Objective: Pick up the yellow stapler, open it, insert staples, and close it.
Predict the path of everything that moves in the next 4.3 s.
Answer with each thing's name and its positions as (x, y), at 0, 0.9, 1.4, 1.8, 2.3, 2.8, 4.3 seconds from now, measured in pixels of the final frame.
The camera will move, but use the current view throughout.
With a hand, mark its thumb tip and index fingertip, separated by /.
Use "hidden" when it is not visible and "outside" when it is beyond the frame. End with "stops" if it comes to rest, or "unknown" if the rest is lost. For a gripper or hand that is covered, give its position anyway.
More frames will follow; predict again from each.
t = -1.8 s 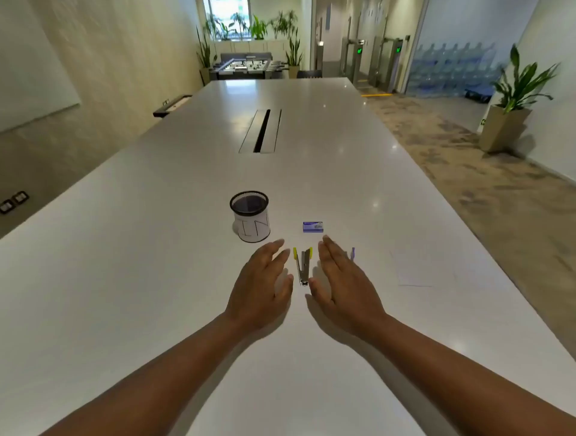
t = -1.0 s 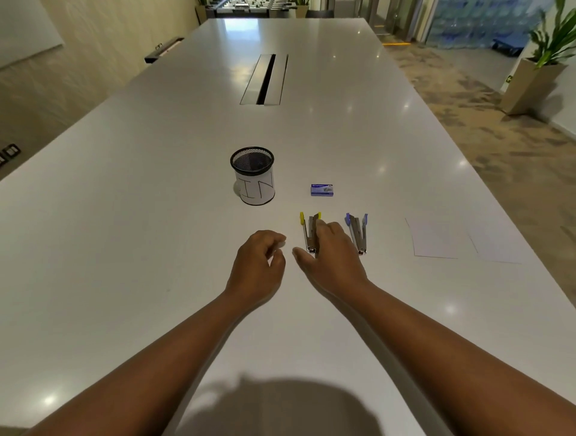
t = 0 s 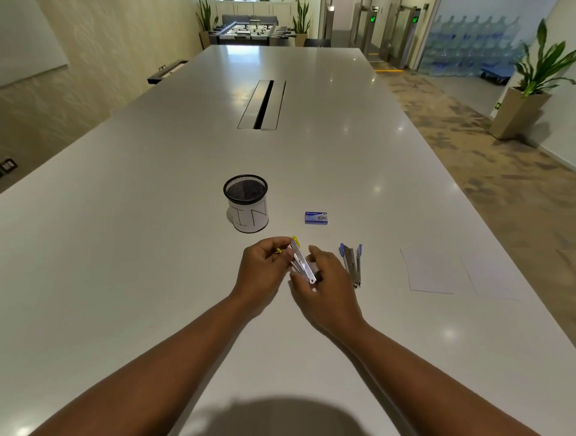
yellow stapler: (301, 260) (309, 260) (310, 255) (310, 262) (303, 257) (309, 272) (306, 284)
left hand: (292, 253)/(294, 243) (299, 238)/(304, 252) (297, 237)/(300, 254) (287, 234)/(297, 245) (272, 231)/(285, 226) (296, 237)/(298, 240) (294, 242)/(301, 242)
right hand: (297, 270)/(309, 245) (307, 241)/(300, 244) (310, 244)/(306, 244) (321, 239)/(319, 242) (315, 258)/(324, 259) (318, 286)/(314, 290) (303, 272)/(293, 241)

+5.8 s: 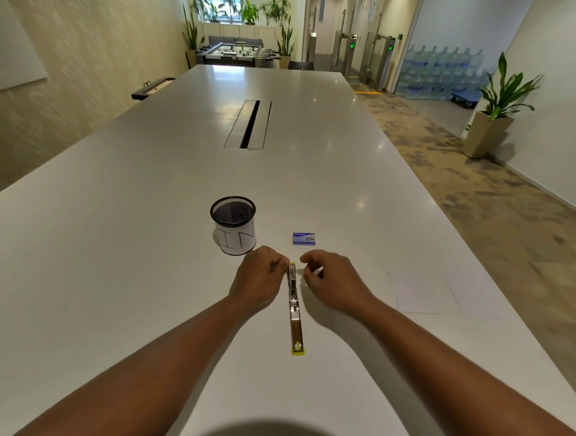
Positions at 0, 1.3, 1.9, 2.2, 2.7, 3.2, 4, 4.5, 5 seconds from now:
left hand: (286, 258)/(279, 276) (306, 241)/(305, 233) (304, 242)/(302, 230) stops
right hand: (307, 268)/(301, 260) (312, 246)/(311, 238) (324, 237)/(317, 234) (320, 234)/(313, 236) (316, 236)/(314, 237) (314, 239)/(315, 241) (314, 246)/(308, 236) (318, 236)/(318, 240) (314, 238)/(314, 239)

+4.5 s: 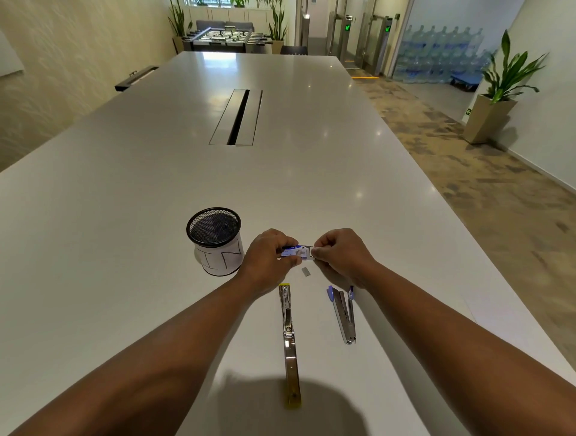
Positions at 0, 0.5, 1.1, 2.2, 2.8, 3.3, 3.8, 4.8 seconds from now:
short strip of staples: (306, 271) (306, 271) (306, 271) (306, 271) (302, 270) (293, 272) (285, 287) (291, 297)
left hand: (298, 257)/(297, 242) (298, 257)/(296, 241) (300, 257)/(298, 242) (300, 257)/(298, 241) (291, 258)/(292, 244) (292, 276)/(296, 271) (278, 291)/(284, 287) (283, 298)/(290, 294)
right hand: (315, 249)/(315, 254) (310, 252)/(310, 253) (310, 251)/(311, 252) (315, 260)/(313, 261) (305, 272)/(315, 278) (298, 284)/(298, 283) (279, 326)/(289, 313) (284, 326)/(296, 321)

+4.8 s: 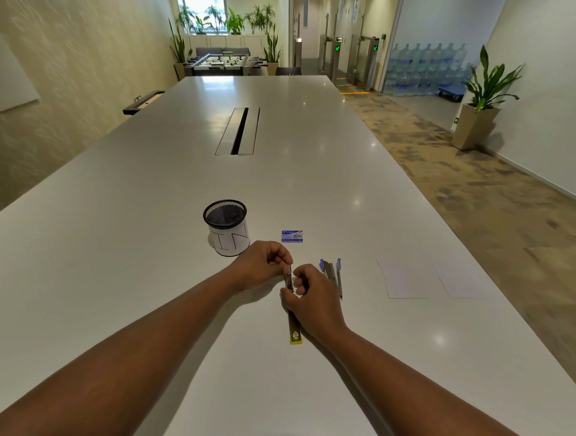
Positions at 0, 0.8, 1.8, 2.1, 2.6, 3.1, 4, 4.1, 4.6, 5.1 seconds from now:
yellow stapler: (292, 304) (292, 303) (292, 302) (293, 301) (292, 300) (293, 301) (295, 291) (297, 294) (291, 270) (288, 272)
left hand: (284, 269)/(289, 265) (287, 270)/(292, 262) (281, 265)/(283, 264) (281, 265)/(283, 266) (285, 268)/(284, 266) (284, 273)/(284, 265) (284, 267)/(285, 259) (283, 268)/(282, 259) (281, 265)/(282, 259) (279, 244)/(290, 265)
right hand: (285, 288)/(294, 283) (286, 288)/(295, 275) (285, 289)/(293, 279) (284, 290)/(288, 288) (287, 289)/(288, 295) (281, 288)/(288, 272) (292, 291)/(301, 296) (291, 291)/(299, 292) (293, 285)/(291, 282) (282, 280)/(285, 275)

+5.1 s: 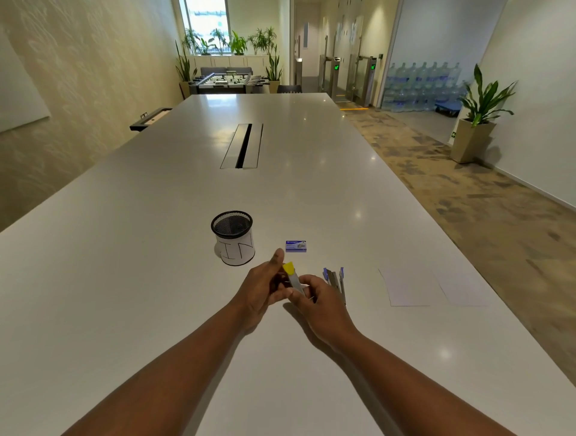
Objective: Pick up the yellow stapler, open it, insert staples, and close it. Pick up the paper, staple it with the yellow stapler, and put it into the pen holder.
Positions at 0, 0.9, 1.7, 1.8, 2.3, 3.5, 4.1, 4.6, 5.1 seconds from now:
yellow stapler: (292, 280) (288, 295) (345, 282) (375, 280) (451, 293) (393, 257) (342, 256) (350, 257) (343, 257)
small white paper sheet: (406, 287) (406, 287) (406, 287) (406, 287) (408, 285) (346, 256) (311, 281) (320, 275) (316, 282)
left hand: (284, 253)/(295, 274) (279, 262)/(283, 282) (305, 267)/(301, 282) (326, 266)/(319, 277) (410, 292)/(392, 263) (352, 267)/(345, 258) (315, 255)/(316, 251) (314, 258)/(309, 259) (306, 268)/(310, 269)
right hand: (287, 287)/(290, 283) (280, 297)/(290, 307) (340, 289)/(343, 289) (364, 288)/(367, 287) (434, 301)/(441, 305) (366, 257)/(368, 253) (322, 265)/(333, 265) (326, 267)/(333, 265) (329, 268)/(330, 259)

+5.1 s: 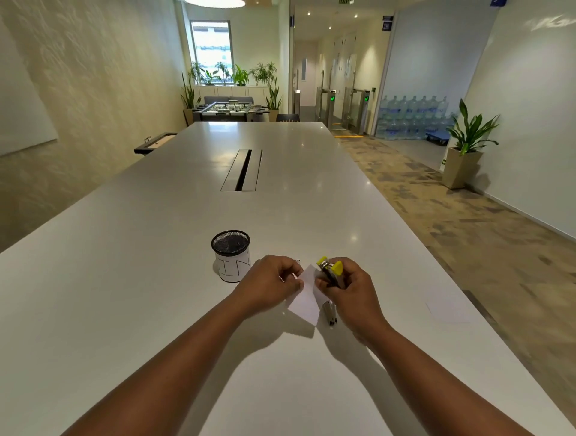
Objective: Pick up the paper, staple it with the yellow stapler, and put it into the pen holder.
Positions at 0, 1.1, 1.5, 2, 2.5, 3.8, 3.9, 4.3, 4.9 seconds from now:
yellow stapler: (332, 272) (349, 275) (345, 277) (346, 277) (344, 279) (336, 276) (336, 277) (336, 276) (341, 274)
left hand: (298, 283)/(302, 283) (304, 274)/(305, 269) (304, 276)/(308, 270) (305, 278)/(311, 274) (304, 279)/(310, 273) (303, 271)/(299, 284) (302, 270)/(296, 286) (299, 269)/(288, 291) (298, 274)/(277, 297)
right hand: (319, 283)/(320, 274) (326, 270)/(323, 276) (321, 278)/(325, 290) (321, 281)/(328, 291) (321, 280)/(325, 293) (317, 284)/(318, 291) (317, 284)/(318, 291) (314, 283)/(315, 288) (318, 277)/(318, 282)

